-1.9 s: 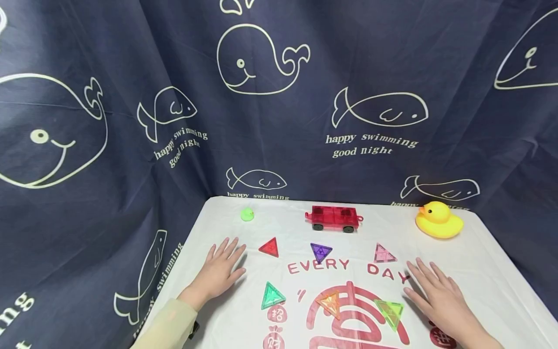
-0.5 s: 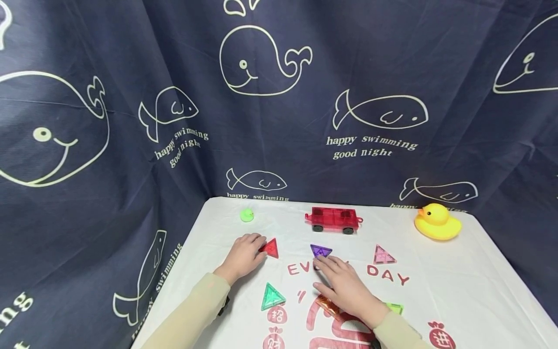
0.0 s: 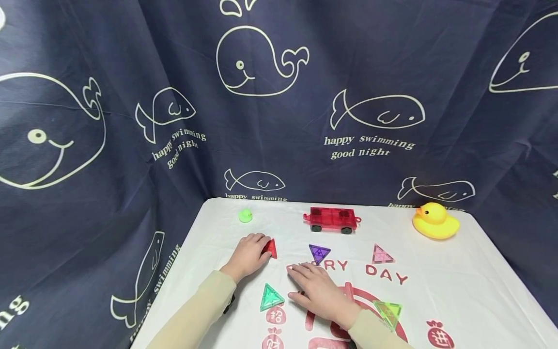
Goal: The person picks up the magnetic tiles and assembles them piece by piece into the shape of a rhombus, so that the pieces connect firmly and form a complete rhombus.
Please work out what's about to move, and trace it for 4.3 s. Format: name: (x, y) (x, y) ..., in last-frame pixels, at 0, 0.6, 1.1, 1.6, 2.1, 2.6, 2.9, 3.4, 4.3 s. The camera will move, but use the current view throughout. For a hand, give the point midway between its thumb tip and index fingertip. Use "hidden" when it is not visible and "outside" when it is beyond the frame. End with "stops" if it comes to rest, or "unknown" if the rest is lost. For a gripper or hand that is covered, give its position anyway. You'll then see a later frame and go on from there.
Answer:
red triangular magnetic tile: (271, 249) (271, 249) (271, 249) (271, 249) (270, 249) (268, 248) (267, 248) (263, 249) (259, 256)
teal green triangular magnetic tile: (270, 299) (270, 299) (268, 300) (267, 299) (267, 299) (268, 293) (269, 289) (272, 282) (275, 269)
left hand: (275, 247) (277, 246) (277, 249) (276, 250) (276, 249) (275, 251) (272, 253) (269, 254) (262, 262)
right hand: (293, 283) (277, 294) (269, 301) (270, 303) (271, 302) (273, 296) (273, 293) (276, 285) (281, 272)

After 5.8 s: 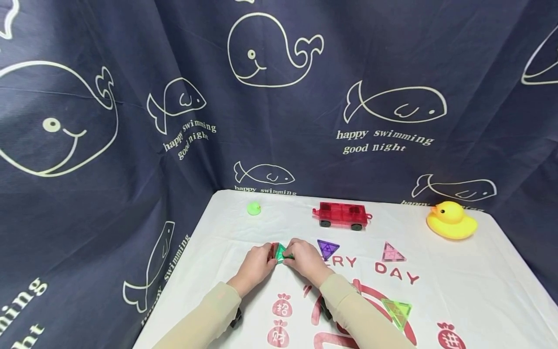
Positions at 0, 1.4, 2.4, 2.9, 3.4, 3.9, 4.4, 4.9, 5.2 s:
purple triangular magnetic tile: (327, 249) (327, 249) (327, 249) (328, 249) (329, 249) (329, 247) (322, 247) (316, 245) (309, 244)
right hand: (288, 260) (290, 258) (331, 250) (335, 251) (336, 252) (337, 250) (332, 250) (324, 253) (317, 253)

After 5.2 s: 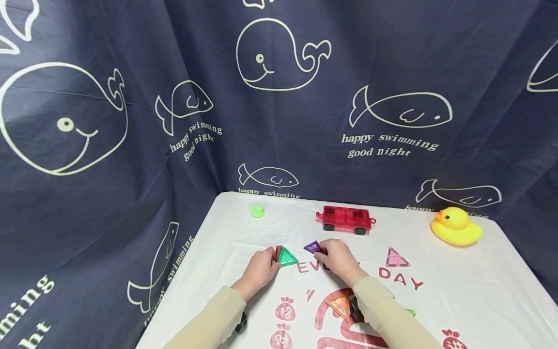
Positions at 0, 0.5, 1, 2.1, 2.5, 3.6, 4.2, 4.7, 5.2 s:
purple triangular magnetic tile: (313, 247) (302, 247) (295, 247) (289, 249) (290, 251) (290, 252) (290, 252) stops
right hand: (321, 257) (309, 256) (303, 256) (298, 257) (297, 257) (296, 259) (296, 256) (297, 257) (320, 255)

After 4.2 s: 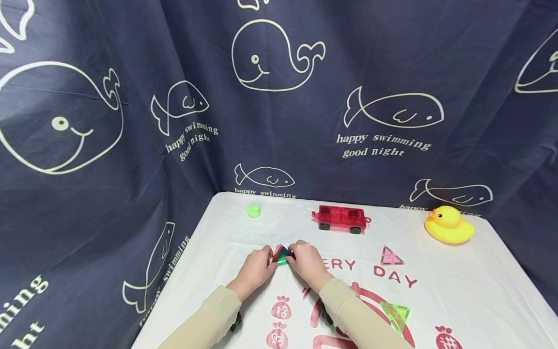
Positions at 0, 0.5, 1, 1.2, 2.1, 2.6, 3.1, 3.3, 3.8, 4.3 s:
pink triangular magnetic tile: (390, 257) (390, 257) (390, 257) (390, 257) (389, 259) (389, 260) (391, 258) (390, 259) (382, 262) (367, 266)
orange triangular magnetic tile: (334, 304) (334, 304) (334, 304) (334, 304) (334, 304) (338, 304) (340, 304) (338, 304) (330, 294) (317, 286)
left hand: (279, 262) (278, 261) (281, 272) (290, 278) (334, 297) (350, 308) (352, 312) (348, 310) (335, 298) (322, 285)
right hand: (292, 255) (293, 256) (315, 254) (329, 253) (370, 258) (388, 260) (392, 260) (392, 261) (384, 264) (367, 268)

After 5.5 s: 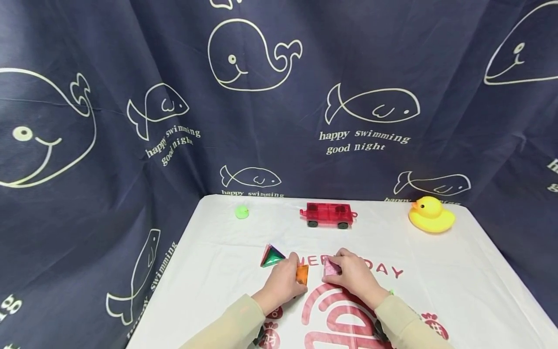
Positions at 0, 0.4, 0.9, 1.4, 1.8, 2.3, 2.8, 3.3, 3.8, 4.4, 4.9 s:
pink triangular magnetic tile: (330, 269) (331, 268) (330, 268) (327, 267) (319, 266) stops
orange triangular magnetic tile: (302, 274) (306, 272) (306, 270) (311, 265) (308, 262) stops
right hand: (331, 270) (331, 270) (331, 270) (327, 269) (318, 267) (314, 266) (312, 267) (315, 266) (330, 269) (367, 288) (389, 304)

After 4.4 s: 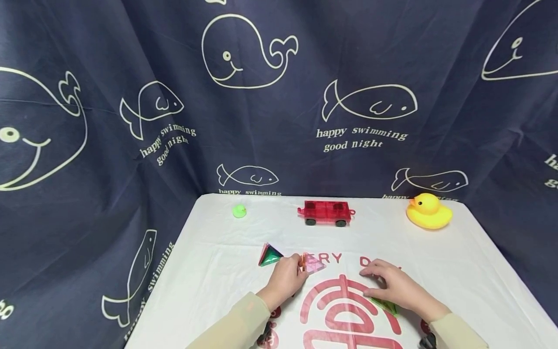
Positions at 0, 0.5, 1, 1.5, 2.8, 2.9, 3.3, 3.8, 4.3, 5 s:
lime green triangular magnetic tile: (386, 304) (383, 301) (385, 303) (382, 299) (363, 286) (362, 284) (356, 279) (341, 266) (327, 254) (311, 252)
right hand: (366, 287) (387, 302) (392, 304) (390, 301) (378, 296) (377, 295) (372, 290) (357, 274) (343, 262) (325, 257)

